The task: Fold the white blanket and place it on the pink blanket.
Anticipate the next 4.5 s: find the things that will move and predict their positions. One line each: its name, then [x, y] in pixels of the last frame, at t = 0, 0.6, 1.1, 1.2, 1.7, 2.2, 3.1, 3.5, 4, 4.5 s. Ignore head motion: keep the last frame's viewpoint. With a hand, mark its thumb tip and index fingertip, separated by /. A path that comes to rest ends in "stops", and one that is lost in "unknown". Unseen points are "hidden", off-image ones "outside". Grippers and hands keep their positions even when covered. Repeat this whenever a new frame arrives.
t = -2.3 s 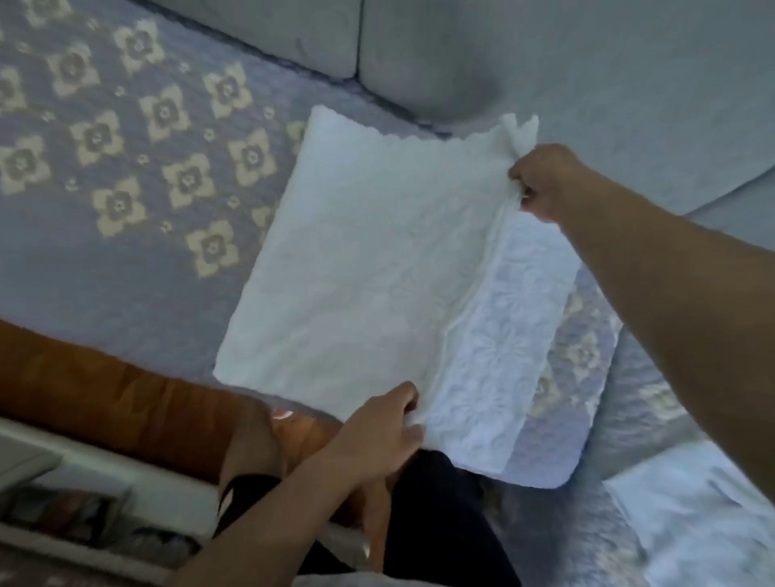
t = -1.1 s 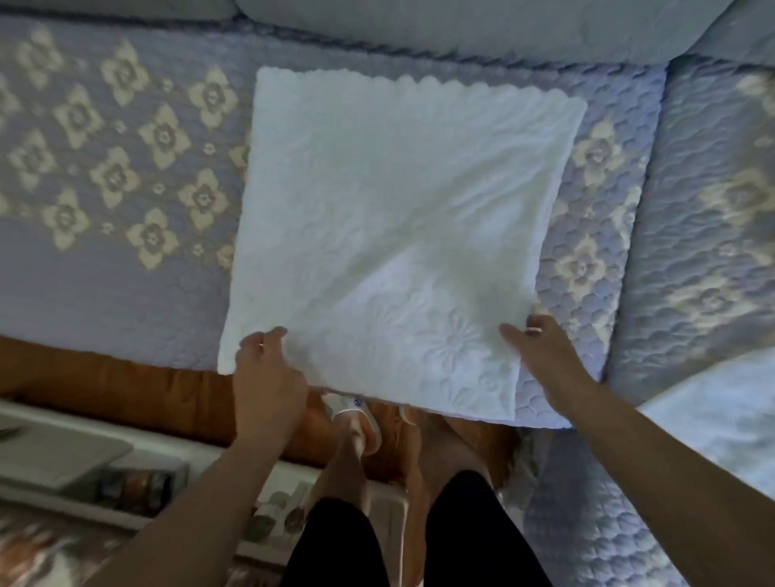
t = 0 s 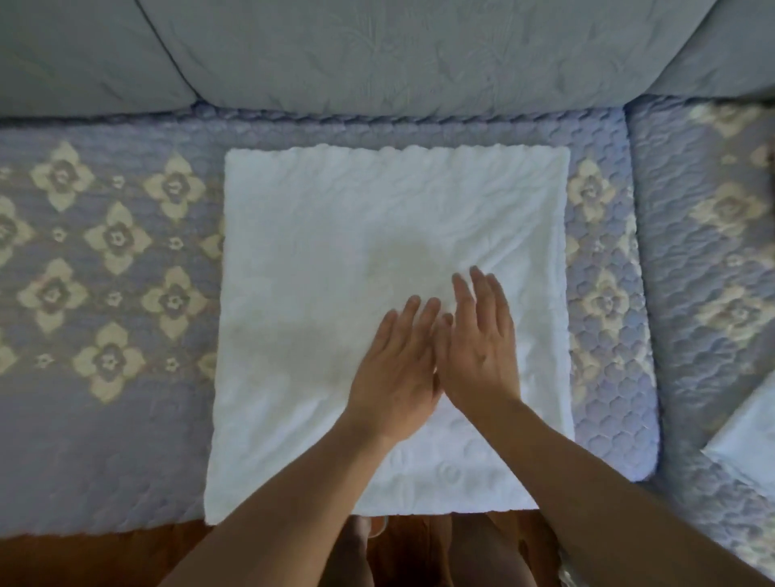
white floral lace blanket: [390, 321] [390, 321] [390, 321] [390, 321] [390, 321] [398, 316] [412, 316] [403, 309] [403, 309] [399, 315]
left hand: [440, 362]/[436, 316] [366, 238]/[357, 199] [366, 409]/[378, 362] [345, 430]/[357, 385] [209, 439]/[280, 393] [266, 381]/[260, 367] [261, 241]/[257, 245] [321, 269]/[309, 227] [282, 274]/[259, 246] [263, 295]/[262, 304]
right hand: [451, 319]/[466, 279] [441, 226]/[461, 189] [415, 356]/[412, 312] [468, 372]/[470, 328] [575, 419]/[513, 368] [552, 365]/[513, 347] [547, 237]/[569, 236] [550, 215]/[587, 189] [489, 244]/[517, 215] [379, 289]/[397, 252]

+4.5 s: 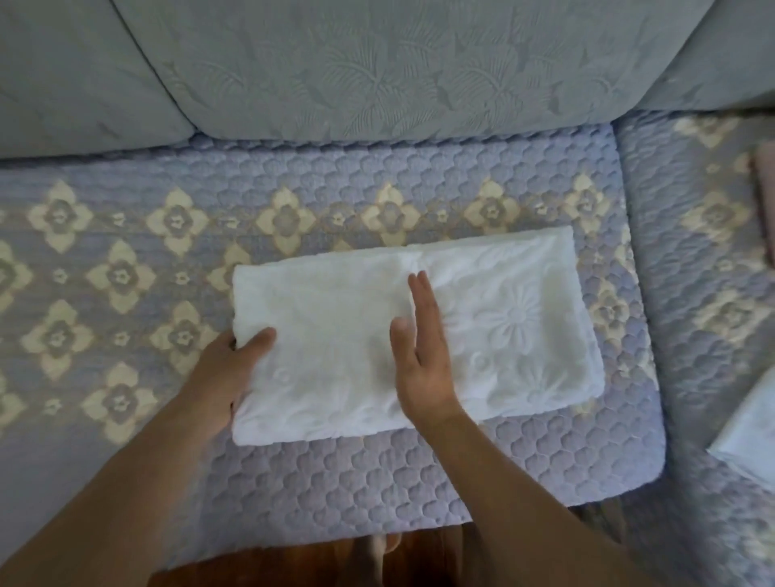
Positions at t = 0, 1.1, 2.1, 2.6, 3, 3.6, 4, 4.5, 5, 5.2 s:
white floral lace blanket: [412, 339] [525, 316] [536, 317] outside outside outside stops
white floral lace blanket: [748, 438] [748, 438] [748, 438] [748, 438] [748, 438] [748, 438] [748, 438] [748, 438] outside outside
left hand: [274, 327]/[272, 334] [534, 351]/[529, 297] [498, 313]/[484, 308] outside outside outside outside outside unknown
right hand: [395, 318]/[409, 280] [586, 287]/[603, 246] [605, 285]/[576, 307] outside outside outside outside outside outside unknown

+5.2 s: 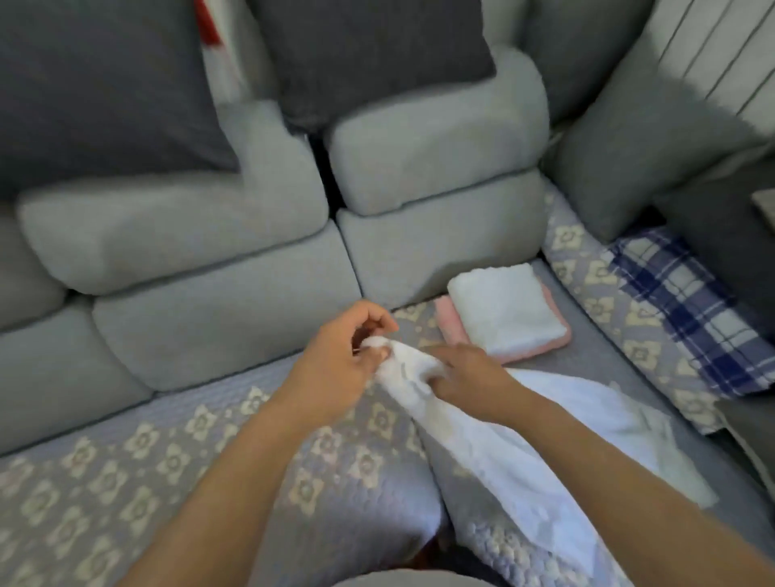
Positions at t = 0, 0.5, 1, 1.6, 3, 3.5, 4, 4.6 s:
white floral lace blanket: [551, 442] [221, 575] [207, 440] [262, 529] outside [186, 551] [264, 542] [284, 505]
left hand: [381, 348]/[392, 335] [6, 391]/[43, 381] outside outside unknown
right hand: [435, 378]/[425, 359] [102, 383]/[105, 346] [415, 358]/[416, 356] outside [436, 367]/[437, 365] unknown

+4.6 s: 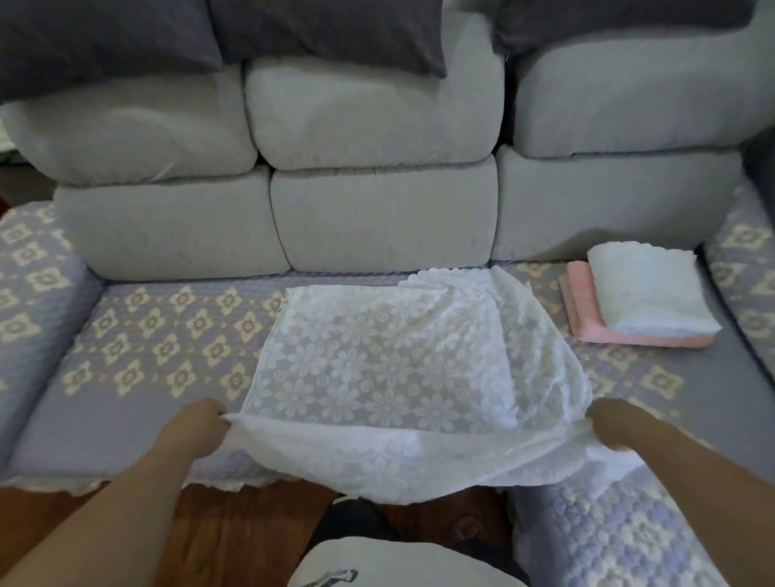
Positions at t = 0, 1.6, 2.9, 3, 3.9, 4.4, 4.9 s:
white floral lace blanket: [418, 381] [408, 383] [382, 365] [381, 358] [407, 369] [417, 362] [419, 370]
left hand: [223, 420]/[221, 431] [275, 411]/[266, 392] [284, 359]/[295, 345] [281, 332]/[287, 322] [377, 340]/[372, 307] [395, 368]/[390, 364] [302, 449]/[311, 436]
right hand: [600, 420]/[591, 419] [505, 410]/[519, 391] [406, 314]/[401, 309] [407, 302]/[403, 300] [527, 305]/[534, 293] [471, 358]/[474, 355] [463, 443]/[441, 429]

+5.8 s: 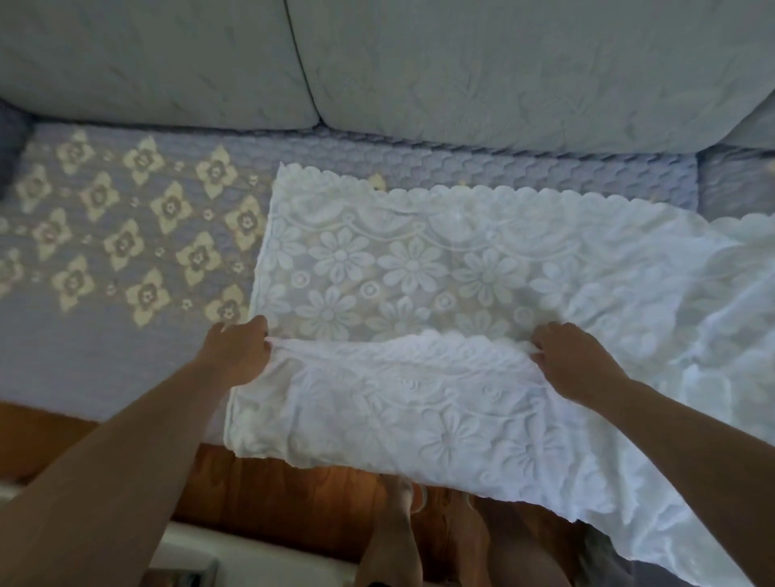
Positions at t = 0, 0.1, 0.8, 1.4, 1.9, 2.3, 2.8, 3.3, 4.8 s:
white floral lace blanket: [521, 357] [511, 354] [462, 303] [465, 317] [500, 324] [552, 331] [562, 325] [579, 319] [499, 314]
left hand: [265, 335]/[260, 337] [251, 319]/[249, 317] [301, 190]/[300, 172] [377, 221]/[391, 193] [475, 256]/[477, 233] [555, 232]/[564, 220] [554, 237]/[550, 236] [589, 222]/[586, 183] [531, 316]/[531, 302]
right hand: [534, 357]/[544, 352] [544, 336]/[556, 337] [550, 227]/[555, 226] [534, 245]/[555, 232] [702, 336]/[698, 320] [687, 354]/[694, 343] [747, 360]/[765, 364] outside [655, 508]/[657, 508]

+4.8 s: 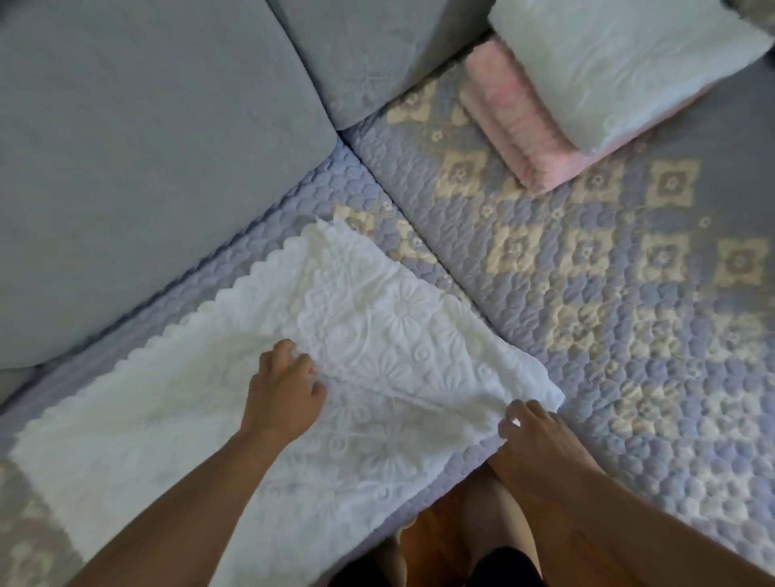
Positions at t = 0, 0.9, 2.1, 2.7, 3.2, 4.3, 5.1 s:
white floral lace blanket: [291, 405] [252, 430] [231, 475] [168, 577] outside outside outside
left hand: [314, 385]/[307, 373] [291, 345]/[306, 352] [293, 329]/[321, 362] [258, 389]/[277, 434] outside outside outside
right hand: [501, 445]/[503, 443] [312, 350]/[324, 360] [315, 364]/[322, 334] [325, 429]/[297, 371] [577, 470]/[539, 416] [748, 541]/[729, 476] outside/[701, 531]

